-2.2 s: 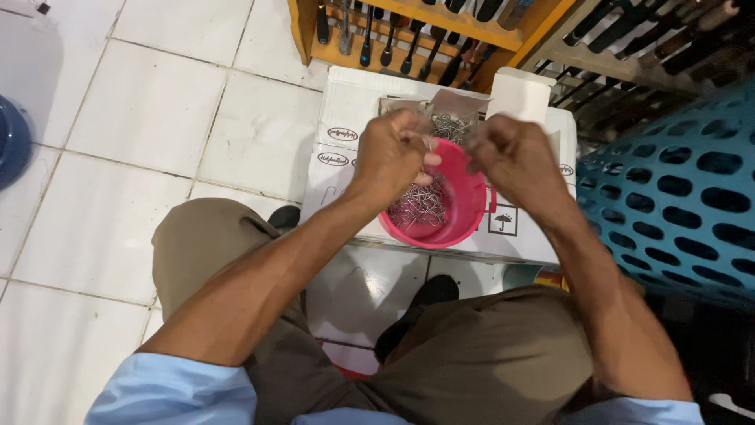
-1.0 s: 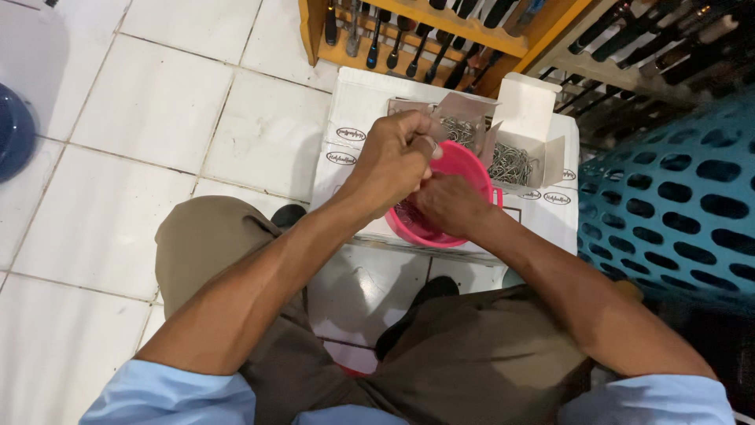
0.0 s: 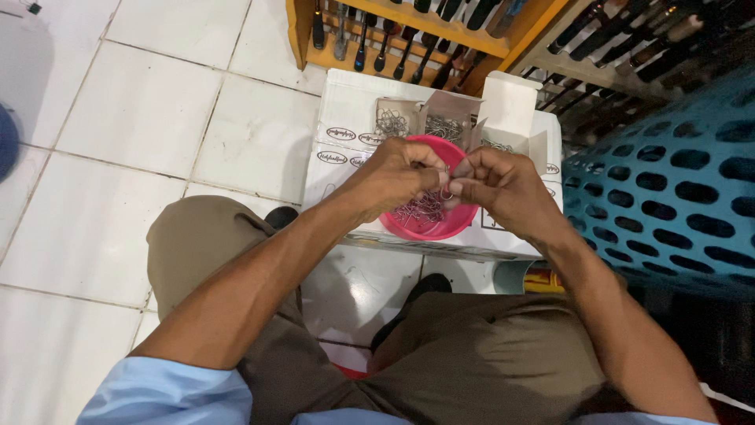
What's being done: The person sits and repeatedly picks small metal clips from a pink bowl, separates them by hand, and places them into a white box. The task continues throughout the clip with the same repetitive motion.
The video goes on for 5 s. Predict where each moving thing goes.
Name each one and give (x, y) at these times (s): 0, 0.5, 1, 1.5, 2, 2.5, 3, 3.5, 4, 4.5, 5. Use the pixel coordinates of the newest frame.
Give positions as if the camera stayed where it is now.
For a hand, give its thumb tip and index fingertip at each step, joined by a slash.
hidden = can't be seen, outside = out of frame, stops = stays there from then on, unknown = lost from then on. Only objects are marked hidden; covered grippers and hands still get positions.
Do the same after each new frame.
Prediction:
silver fishing hook: (444, 189) (437, 164) (439, 160) (431, 152) (426, 156) (427, 159) (425, 174) (419, 178) (419, 178) (396, 128) (391, 131)
silver fishing hook: (449, 195) hidden hidden hidden hidden hidden (434, 171) (427, 172) (427, 172) (466, 119) (462, 120)
left hand: (442, 179)/(448, 175) (431, 146)/(434, 156) (432, 144)/(432, 153) (414, 145)/(424, 141) (414, 147)/(420, 144) (427, 152)/(431, 159) (432, 146)/(438, 161) (430, 146)/(438, 163) (426, 157)/(437, 164) (397, 129)/(410, 125) (391, 136)/(409, 131)
right hand: (441, 192)/(446, 177) (408, 360)/(401, 363) (379, 352)/(370, 339) (379, 357)/(379, 356) (364, 305)/(378, 304) (441, 181)/(434, 177) (443, 175)/(436, 166) (436, 172)/(433, 163) (436, 173)/(432, 159) (471, 129)/(467, 120) (473, 124)/(462, 116)

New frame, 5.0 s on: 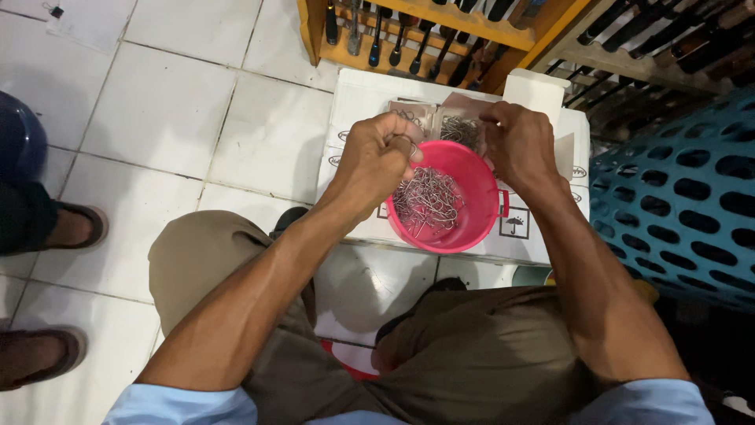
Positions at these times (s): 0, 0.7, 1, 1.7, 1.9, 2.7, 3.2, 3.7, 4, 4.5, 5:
silver fishing hook: (403, 141) (407, 148) (410, 151) (429, 167) (428, 166) (390, 113) (386, 108) (394, 116) (404, 128) (420, 174) (439, 181)
silver fishing hook: hidden hidden hidden (439, 172) (438, 167) (434, 112) hidden hidden hidden hidden hidden
silver fishing hook: hidden hidden hidden hidden hidden hidden hidden hidden hidden (453, 192) (461, 176)
left hand: (404, 145)/(422, 139) (409, 151)/(427, 146) (411, 154)/(426, 151) (421, 166)/(435, 155) (422, 163)/(433, 151) (380, 111)/(397, 100) (373, 109)/(394, 94) (385, 113)/(401, 106) (396, 128)/(411, 121) (432, 177)/(447, 169) (438, 183)/(446, 179)
right hand: (493, 127)/(481, 118) (433, 207)/(437, 210) (447, 197)/(435, 195) (447, 173)/(444, 170) (442, 167)/(439, 166) (453, 118)/(441, 117) (432, 124)/(429, 137) (414, 204)/(415, 206) (442, 214)/(424, 207) (462, 188)/(451, 191) (467, 181)/(456, 166)

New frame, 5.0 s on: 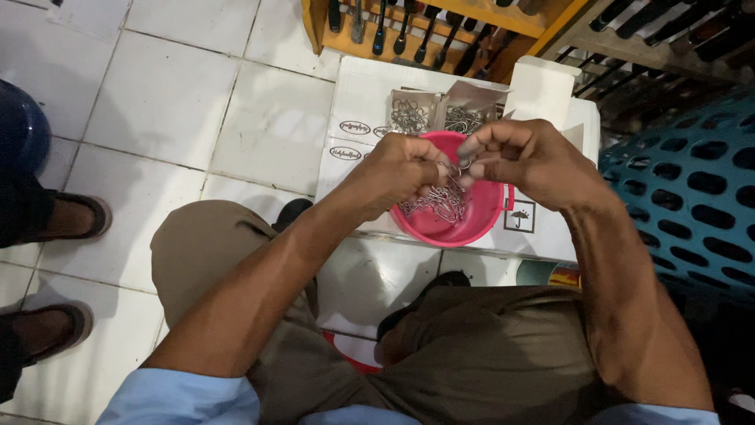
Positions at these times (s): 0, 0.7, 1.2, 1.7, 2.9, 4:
silver fishing hook: (441, 172) (430, 171) (437, 163) (404, 105) (414, 111) (437, 171)
silver fishing hook: (464, 168) (462, 169) (447, 166) (448, 113) hidden hidden
left hand: (440, 175)/(449, 171) (424, 169)/(441, 166) (431, 159)/(438, 151) (392, 107)/(410, 97) (399, 108)/(422, 101) (429, 160)/(431, 167)
right hand: (471, 173)/(459, 157) (465, 174)/(458, 163) (454, 164)/(449, 157) (461, 118)/(461, 123) (446, 194)/(432, 195) (464, 180)/(456, 184)

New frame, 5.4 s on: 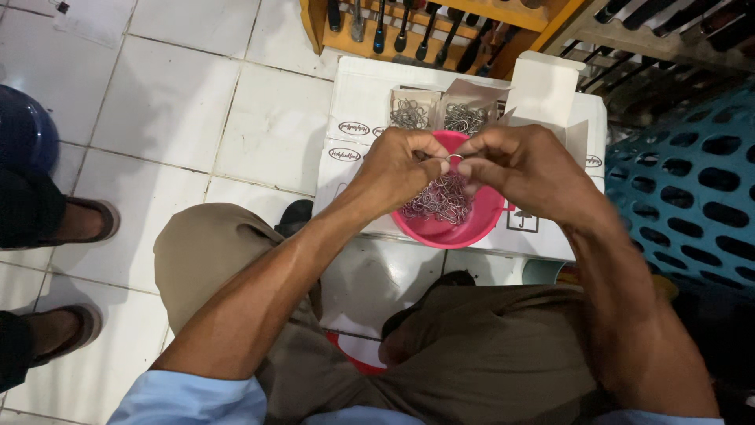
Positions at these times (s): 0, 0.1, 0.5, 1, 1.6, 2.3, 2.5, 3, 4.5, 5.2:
silver fishing hook: (425, 157) (426, 157) (436, 163) (437, 165) (434, 150) (431, 145) (430, 143) (433, 145) (431, 174) (426, 165)
silver fishing hook: (453, 157) (455, 157) (447, 160) (445, 160) (559, 118) hidden hidden hidden hidden hidden
left hand: (441, 166)/(451, 162) (444, 168)/(456, 167) (429, 113)/(446, 151) (432, 111)/(448, 149) (433, 113)/(448, 138) (429, 113)/(444, 128) (428, 112)/(443, 128) (430, 117)/(442, 135) (443, 186)/(454, 185) (440, 178)/(452, 181)
right hand: (465, 174)/(455, 163) (465, 167)/(456, 159) (462, 161)/(458, 151) (460, 161)/(452, 151) (584, 123)/(565, 137) (452, 193)/(444, 192) (438, 177)/(436, 180) (436, 185)/(447, 190) (471, 162)/(459, 158) (475, 168)/(460, 157)

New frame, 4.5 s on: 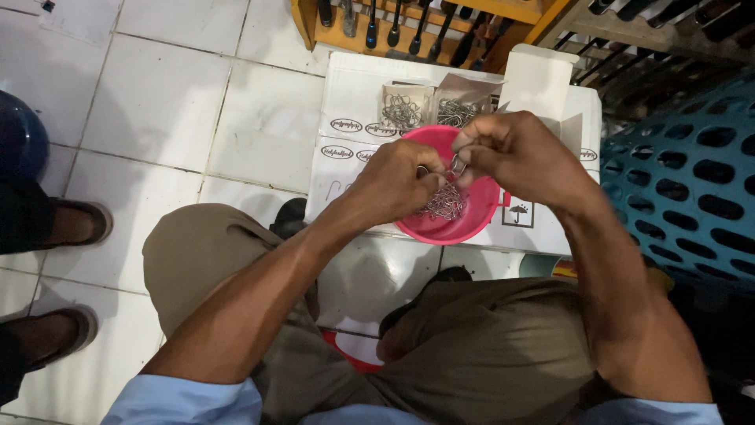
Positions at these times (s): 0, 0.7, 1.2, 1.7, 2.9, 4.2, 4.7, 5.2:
silver fishing hook: (423, 171) (418, 162) (419, 162) (416, 165) (426, 158) (468, 84) (484, 87) (471, 94)
silver fishing hook: (457, 164) (453, 163) (456, 163) (451, 163) (433, 169) hidden hidden hidden
left hand: (436, 183)/(447, 182) (433, 175)/(444, 178) (437, 170)/(449, 175) (428, 172)/(439, 170) (430, 149)/(449, 156) (460, 79)/(481, 65) (476, 83)/(497, 65) (466, 82)/(487, 76)
right hand: (464, 159)/(451, 155) (467, 165)/(452, 154) (468, 177)/(450, 175) (471, 160)/(454, 160) (447, 169)/(436, 169) (499, 106)/(479, 89) (420, 201)/(427, 191) (431, 177)/(443, 194)

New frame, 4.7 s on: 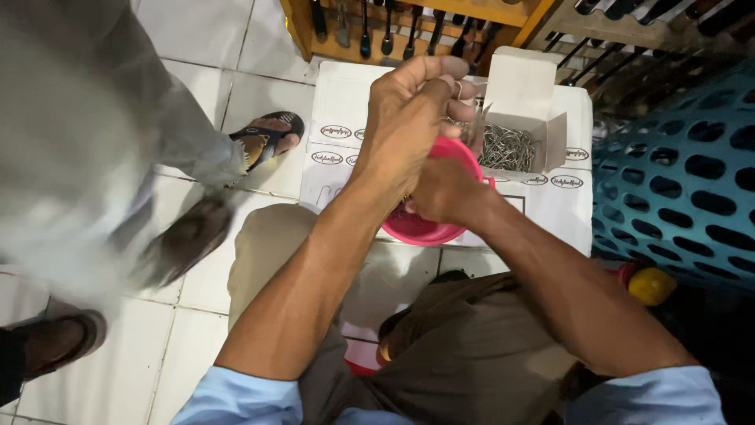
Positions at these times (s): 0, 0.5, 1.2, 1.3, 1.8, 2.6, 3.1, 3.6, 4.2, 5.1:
silver fishing hook: (455, 89) (442, 96) (400, 120) (404, 125) (416, 145) (422, 156) (412, 122) (395, 100) (393, 94) (403, 114)
silver fishing hook: hidden hidden (425, 139) (425, 135) (425, 148) (430, 156) (478, 111) hidden hidden hidden
left hand: (448, 85)/(467, 67) (436, 85)/(457, 78) (395, 93)/(415, 98) (401, 98)/(420, 103) (414, 120)/(430, 119) (425, 120)/(441, 127) (408, 119)/(420, 114) (393, 101)/(407, 85) (394, 94)/(411, 82) (402, 110)/(419, 104)
right hand: (410, 204)/(417, 194) (417, 180)/(429, 196) (446, 147)/(434, 136) (439, 145)/(432, 136) (439, 143)/(426, 139) (434, 146)/(424, 145) (467, 127)/(453, 105) (465, 110)/(456, 94) (409, 179)/(400, 186) (433, 178)/(441, 196)

